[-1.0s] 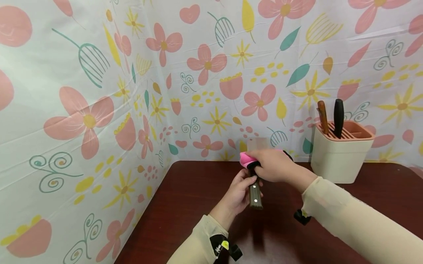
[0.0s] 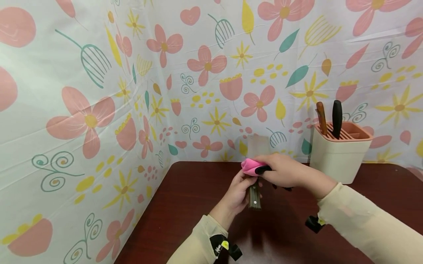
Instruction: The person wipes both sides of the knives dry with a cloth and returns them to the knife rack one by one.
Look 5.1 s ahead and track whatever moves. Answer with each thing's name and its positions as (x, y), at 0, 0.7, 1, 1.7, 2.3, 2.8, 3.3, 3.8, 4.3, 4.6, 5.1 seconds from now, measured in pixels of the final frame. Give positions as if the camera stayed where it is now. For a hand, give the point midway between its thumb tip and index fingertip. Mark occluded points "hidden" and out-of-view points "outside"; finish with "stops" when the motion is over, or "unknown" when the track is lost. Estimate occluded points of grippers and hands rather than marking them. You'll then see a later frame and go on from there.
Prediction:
pink cloth with black trim: (259, 169) (272, 172) (276, 146) (258, 140) (254, 151) (255, 165) (256, 168) (259, 171) (262, 174) (263, 177) (261, 183)
right hand: (260, 167) (272, 167) (275, 139) (258, 138) (255, 151) (258, 163) (261, 169) (264, 169) (263, 177) (265, 180) (265, 187)

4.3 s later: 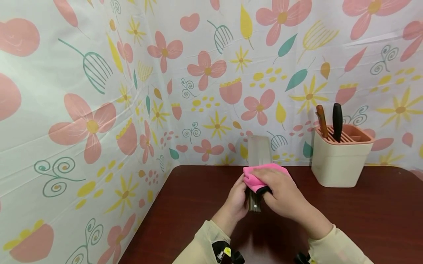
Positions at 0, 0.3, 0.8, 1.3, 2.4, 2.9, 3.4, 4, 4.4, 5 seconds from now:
steel cleaver with dark handle: (256, 169) (257, 170) (256, 173) (254, 177) (255, 180) (255, 177) (252, 175) (252, 177) (251, 178) (248, 175)
pink cloth with black trim: (262, 177) (264, 180) (262, 186) (260, 195) (263, 217) (259, 188) (262, 188) (259, 198) (256, 204) (256, 212)
left hand: (261, 173) (263, 176) (261, 179) (256, 183) (261, 182) (262, 182) (260, 181) (256, 183) (256, 181) (254, 177)
right hand: (263, 180) (265, 183) (266, 191) (263, 200) (268, 217) (263, 188) (261, 193) (261, 203) (263, 212) (267, 218)

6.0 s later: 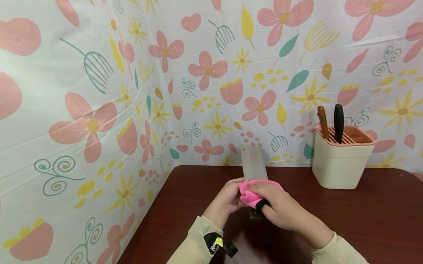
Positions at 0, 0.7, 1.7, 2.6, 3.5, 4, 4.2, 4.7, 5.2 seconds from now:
steel cleaver with dark handle: (253, 178) (251, 177) (248, 175) (250, 175) (249, 174) (245, 178) (242, 177) (242, 176) (238, 177)
pink cloth with black trim: (258, 193) (254, 205) (255, 212) (257, 213) (266, 204) (269, 200) stops
left hand: (258, 183) (256, 180) (252, 177) (258, 179) (254, 182) (252, 185) (250, 184) (249, 185) (249, 188)
right hand: (256, 197) (261, 209) (263, 215) (264, 211) (273, 203) (276, 197) (278, 195) stops

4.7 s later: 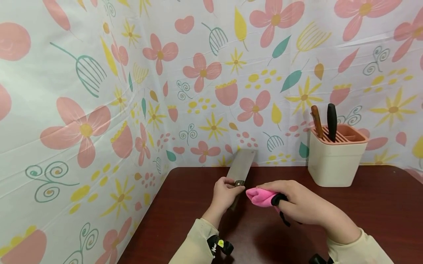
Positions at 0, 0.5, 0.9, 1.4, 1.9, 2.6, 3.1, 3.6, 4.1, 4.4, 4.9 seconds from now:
steel cleaver with dark handle: (239, 177) (235, 177) (232, 174) (234, 170) (239, 167) (247, 168) stops
pink cloth with black trim: (265, 197) (265, 197) (266, 193) (271, 173) (266, 134) (246, 139) (244, 141) (241, 148) (237, 157) (237, 163) (240, 166)
left hand: (246, 185) (245, 189) (245, 184) (246, 179) (250, 177) (259, 179) (259, 181) (257, 178) stops
right hand: (273, 193) (273, 192) (274, 190) (278, 169) (268, 130) (249, 136) (248, 141) (245, 147) (243, 157) (242, 163) (244, 165)

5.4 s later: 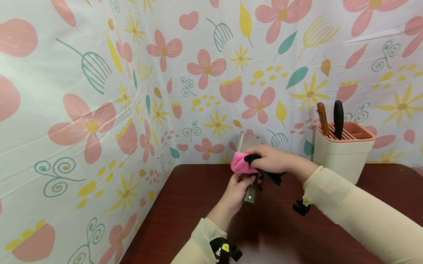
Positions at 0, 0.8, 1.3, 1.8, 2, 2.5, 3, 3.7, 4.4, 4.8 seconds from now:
pink cloth with black trim: (249, 164) (257, 127) (252, 139) (251, 142) (248, 147) (245, 157) (247, 167) (255, 165) (254, 137) (250, 143)
right hand: (252, 163) (262, 127) (257, 137) (256, 142) (253, 146) (249, 157) (250, 167) (257, 162) (258, 135) (254, 141)

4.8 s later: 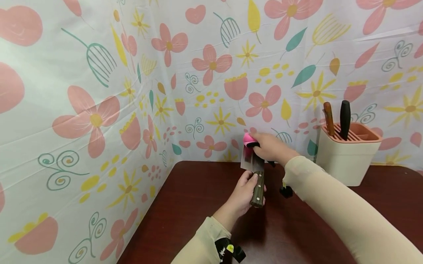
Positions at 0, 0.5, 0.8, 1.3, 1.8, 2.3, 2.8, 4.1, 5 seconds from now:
pink cloth with black trim: (254, 142) (251, 150) (249, 157) (251, 166) (255, 174) (257, 185) (261, 191) (263, 203) (269, 181)
left hand: (267, 175) (263, 174) (260, 173) (259, 169) (260, 169) (257, 174) (258, 175) (259, 175) (269, 174)
right hand: (258, 140) (254, 149) (252, 155) (256, 164) (263, 173) (263, 187) (267, 193) (271, 203) (278, 180)

